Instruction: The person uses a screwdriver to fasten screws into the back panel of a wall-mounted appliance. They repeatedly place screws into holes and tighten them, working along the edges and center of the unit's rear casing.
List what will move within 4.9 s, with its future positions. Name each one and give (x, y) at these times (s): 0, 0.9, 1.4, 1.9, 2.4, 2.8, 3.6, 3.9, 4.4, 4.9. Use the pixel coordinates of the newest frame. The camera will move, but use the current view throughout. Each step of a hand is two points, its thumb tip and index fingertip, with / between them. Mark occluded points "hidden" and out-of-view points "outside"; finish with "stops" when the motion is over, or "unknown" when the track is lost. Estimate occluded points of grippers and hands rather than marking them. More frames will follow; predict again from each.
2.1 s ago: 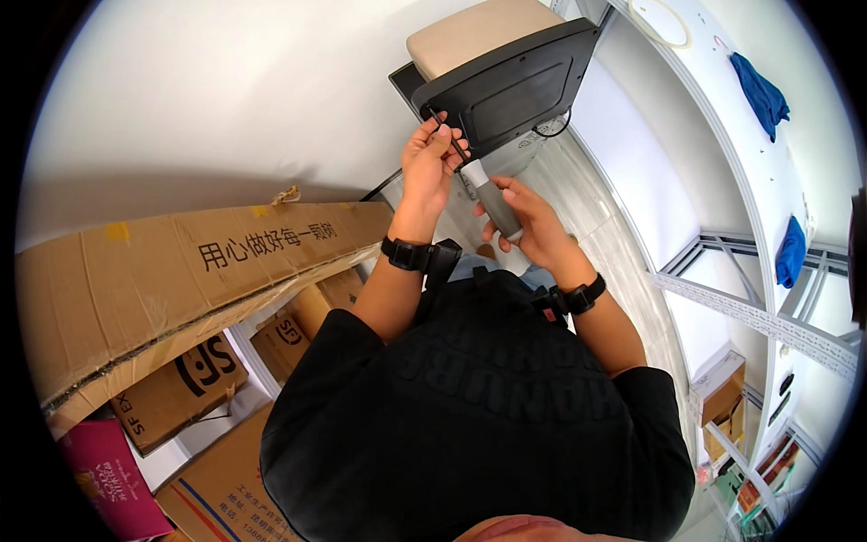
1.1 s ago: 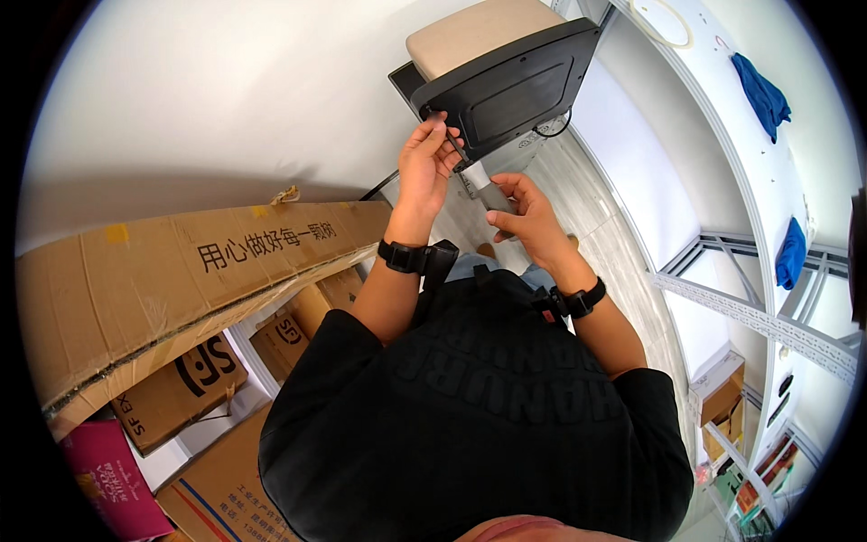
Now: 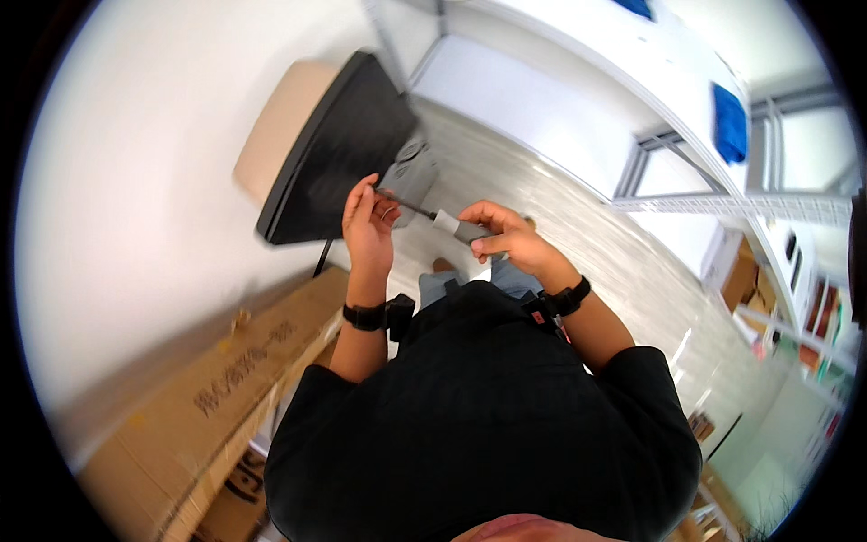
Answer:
gray-handled screwdriver: (452, 225) (645, 128) (659, 107) (664, 105) (561, 113) (465, 156) (445, 147) stops
small metal screw: (377, 188) hidden hidden (602, 34) stops
left hand: (364, 189)/(372, 176) (589, 36)/(587, 36) (603, 39)/(607, 35) (594, 30)/(594, 20) (488, 93)/(496, 89) (407, 136)/(411, 132) (394, 132)/(400, 128) stops
right hand: (474, 245)/(461, 220) (656, 144)/(648, 134) (668, 120)/(661, 113) (680, 118)/(666, 111) (586, 114)/(563, 117) (486, 157)/(473, 160) (470, 145)/(457, 150) (469, 144)/(457, 149) (458, 154)/(453, 148) (465, 151)/(452, 151)

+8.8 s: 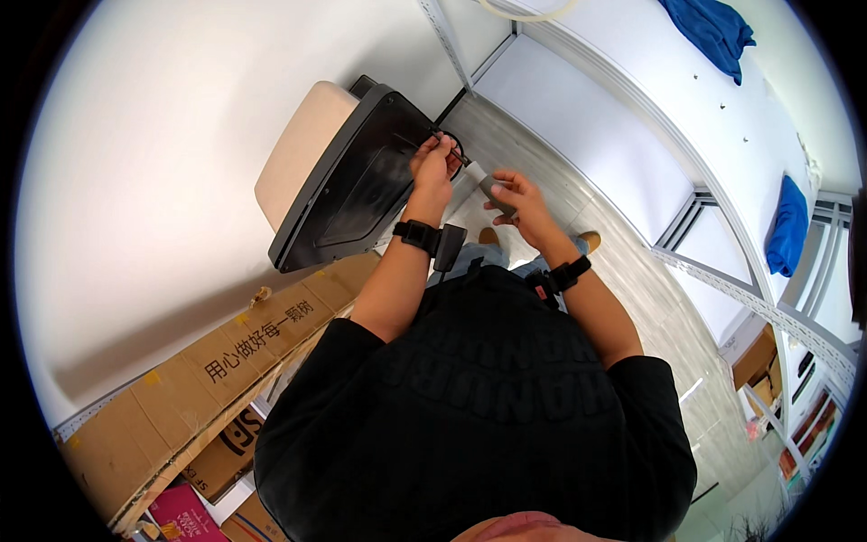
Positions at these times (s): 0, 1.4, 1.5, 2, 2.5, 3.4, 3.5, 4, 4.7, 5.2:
gray-handled screwdriver: (481, 178) (486, 175) (487, 176) (536, 190) (715, 241) (753, 233) (748, 225) (585, 192) (403, 270) (391, 271)
small metal screw: hidden (437, 130) (437, 131) (486, 134) hidden hidden hidden (750, 163) hidden hidden
left hand: (444, 136)/(444, 135) (443, 139)/(444, 134) (443, 140)/(445, 136) (473, 129)/(487, 130) (700, 134)/(699, 136) (734, 148)/(737, 141) (728, 144)/(731, 136) (483, 173)/(493, 164) (354, 236)/(362, 226) (353, 234)/(360, 224)
right hand: (498, 186)/(494, 175) (492, 201)/(496, 174) (494, 202)/(498, 175) (548, 218)/(548, 193) (717, 267)/(720, 248) (760, 257)/(754, 239) (756, 251)/(749, 231) (611, 204)/(595, 191) (416, 278)/(412, 270) (403, 281)/(401, 272)

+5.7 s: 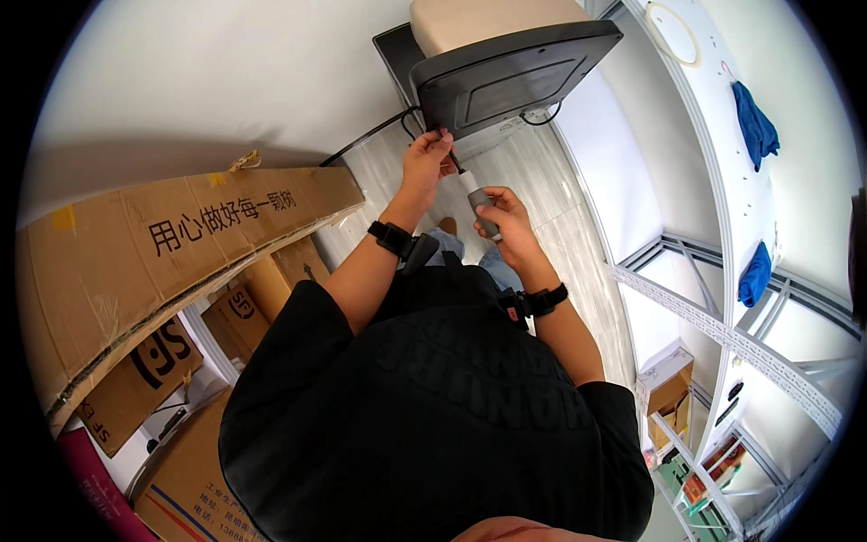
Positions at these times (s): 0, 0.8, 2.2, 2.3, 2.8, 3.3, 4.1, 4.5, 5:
right hand: (482, 207)/(481, 191) (468, 212)/(472, 191) (461, 218)/(461, 193) (461, 215)/(461, 195) (464, 215)/(463, 188) (464, 220)/(464, 192) (469, 215)/(466, 192) (470, 212)/(464, 193) (478, 204)/(468, 187)

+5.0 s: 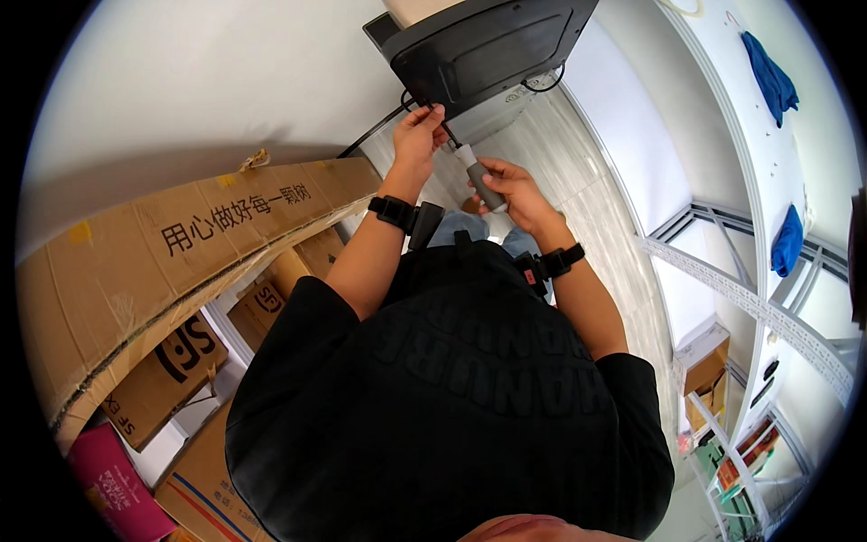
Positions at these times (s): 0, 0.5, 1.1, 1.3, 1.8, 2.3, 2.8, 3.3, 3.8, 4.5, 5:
right hand: (485, 177)/(474, 162) (475, 190)/(476, 158) (484, 178)/(475, 163) (483, 179)/(476, 162) (480, 183)/(475, 163) (476, 186)/(477, 159) (487, 172)/(473, 158) (461, 184)/(467, 157) (466, 178)/(464, 161) (463, 184)/(465, 164) (470, 180)/(465, 166)

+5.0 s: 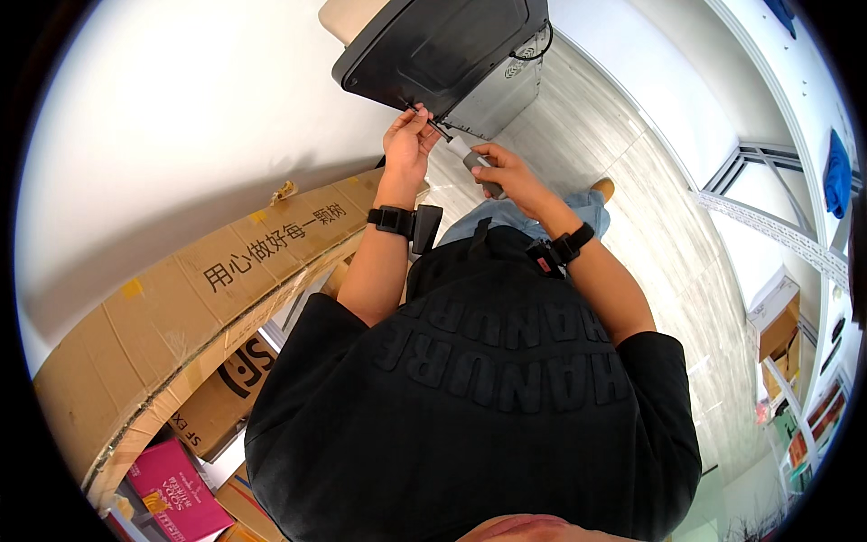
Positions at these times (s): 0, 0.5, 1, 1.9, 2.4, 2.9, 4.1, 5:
gray-handled screwdriver: (463, 152) (469, 151) (468, 151) (472, 151) (476, 151) (601, 153) (790, 118) (735, 72)
small metal screw: hidden hidden hidden (412, 105) (411, 106) hidden (762, 28) (759, 20)
left hand: (422, 109)/(420, 107) (421, 112)/(421, 110) (421, 110)/(422, 107) (422, 113)/(423, 106) (422, 116)/(421, 108) (536, 81)/(542, 80) (754, 30)/(756, 27) (676, 9)/(677, 16)
right hand: (472, 169)/(468, 156) (483, 164)/(474, 154) (487, 157)/(469, 155) (480, 180)/(484, 150) (487, 177)/(489, 151) (607, 184)/(606, 163) (792, 134)/(788, 119) (751, 94)/(734, 75)

